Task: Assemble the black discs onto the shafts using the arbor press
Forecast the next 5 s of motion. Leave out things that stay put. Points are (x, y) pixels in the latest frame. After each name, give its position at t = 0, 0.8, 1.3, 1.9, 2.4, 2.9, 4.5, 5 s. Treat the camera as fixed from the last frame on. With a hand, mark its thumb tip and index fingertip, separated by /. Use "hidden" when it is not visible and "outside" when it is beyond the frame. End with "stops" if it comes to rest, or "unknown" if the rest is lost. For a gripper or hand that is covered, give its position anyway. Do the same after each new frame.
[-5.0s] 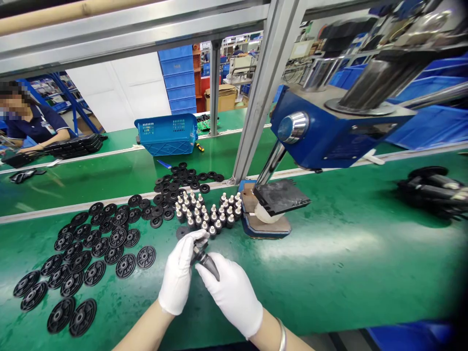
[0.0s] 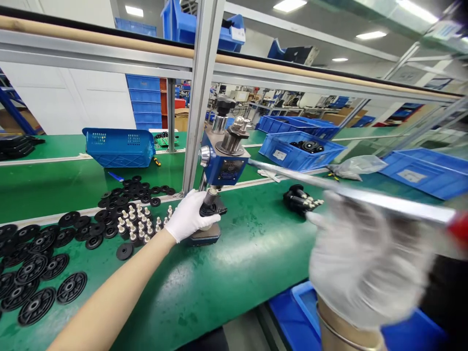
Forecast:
black shaft with white tip and large disc: (209, 203) (208, 268) (206, 271) (197, 291) (198, 300) (202, 291) (293, 204) hidden
small black disc: (208, 212) (208, 262) (206, 266) (193, 287) (194, 296) (200, 284) hidden hidden
left hand: (219, 220)/(215, 208) (217, 282)/(214, 248) (210, 278)/(214, 254) (193, 287)/(214, 281) (189, 295)/(213, 289) (195, 274)/(214, 275) (186, 286)/(193, 272) (166, 289)/(175, 281)

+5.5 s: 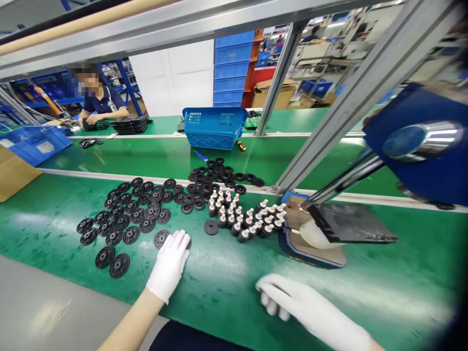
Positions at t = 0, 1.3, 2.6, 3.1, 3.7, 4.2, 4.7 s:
black shaft with white tip: hidden (258, 262) (227, 272) (229, 272) (249, 274) (252, 281) (266, 267)
large black spoked disc: (120, 265) (119, 264) (212, 246) (227, 258) (245, 258) (247, 268) (266, 271)
small black disc: (211, 227) (211, 227) (211, 227) (211, 227) (214, 229) (220, 241) (222, 255)
left hand: (186, 249)/(190, 236) (122, 266)/(118, 252) (212, 254)/(217, 236) (229, 266)/(228, 267) (218, 235)/(216, 222) (228, 250)/(223, 237) (229, 253)/(233, 238)
right hand: (265, 285)/(263, 300) (240, 258)/(246, 253) (219, 272)/(227, 291) (223, 267)/(221, 281) (241, 274)/(236, 272) (242, 278)/(245, 291) (247, 269)/(243, 280)

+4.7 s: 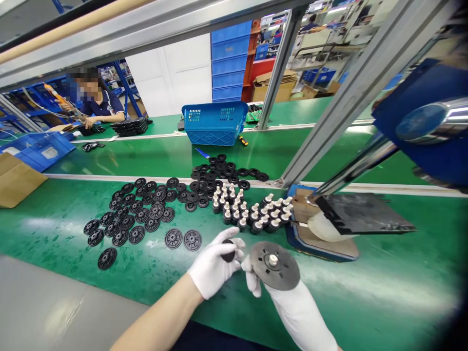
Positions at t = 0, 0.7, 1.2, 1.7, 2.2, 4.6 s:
black shaft with white tip: (273, 261) (250, 280) (243, 279) (237, 268) (235, 263) (260, 282)
large black spoked disc: (274, 266) (236, 267) (232, 269) (223, 258) (225, 250) (269, 285)
small black disc: (228, 252) (213, 238) (208, 235) (207, 235) (219, 245) (263, 281)
left hand: (235, 249)/(238, 233) (210, 223)/(224, 227) (204, 221)/(215, 224) (202, 221)/(213, 221) (214, 230)/(227, 228) (289, 291)/(285, 272)
right hand: (254, 264)/(250, 276) (237, 277)/(237, 276) (234, 276)/(234, 280) (225, 266)/(225, 266) (224, 259)/(223, 260) (258, 280)/(258, 266)

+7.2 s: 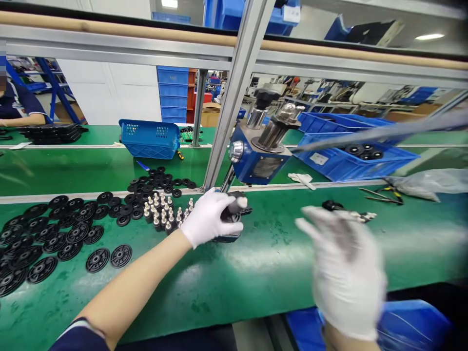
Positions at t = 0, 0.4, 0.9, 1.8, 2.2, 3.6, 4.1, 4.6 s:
black shaft with white tip: (236, 206) (226, 255) (222, 260) (224, 286) (222, 274) hidden hidden hidden
large black spoked disc: (231, 214) (223, 255) (223, 263) (220, 283) (224, 274) hidden hidden hidden
small black disc: hidden (219, 255) (222, 260) (216, 280) (222, 271) hidden hidden hidden
left hand: (245, 228)/(237, 213) (234, 279)/(228, 232) (235, 280)/(232, 243) (210, 275)/(246, 279) (199, 261)/(233, 257) (137, 257)/(132, 237) (41, 253)/(28, 241) (40, 266)/(29, 253)

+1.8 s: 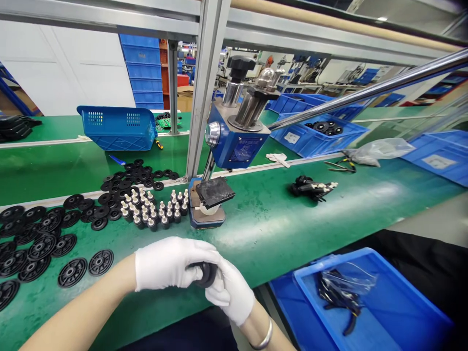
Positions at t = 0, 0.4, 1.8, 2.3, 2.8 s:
black shaft with white tip: (211, 276) (209, 263) hidden hidden hidden
large black spoked disc: (206, 274) (210, 263) hidden hidden hidden
small black disc: (202, 272) (209, 260) hidden hidden hidden
left hand: (195, 269)/(230, 268) (184, 255)/(218, 246) (119, 262)/(111, 241) outside outside
right hand: (212, 249)/(209, 271) (211, 253)/(223, 285) unknown

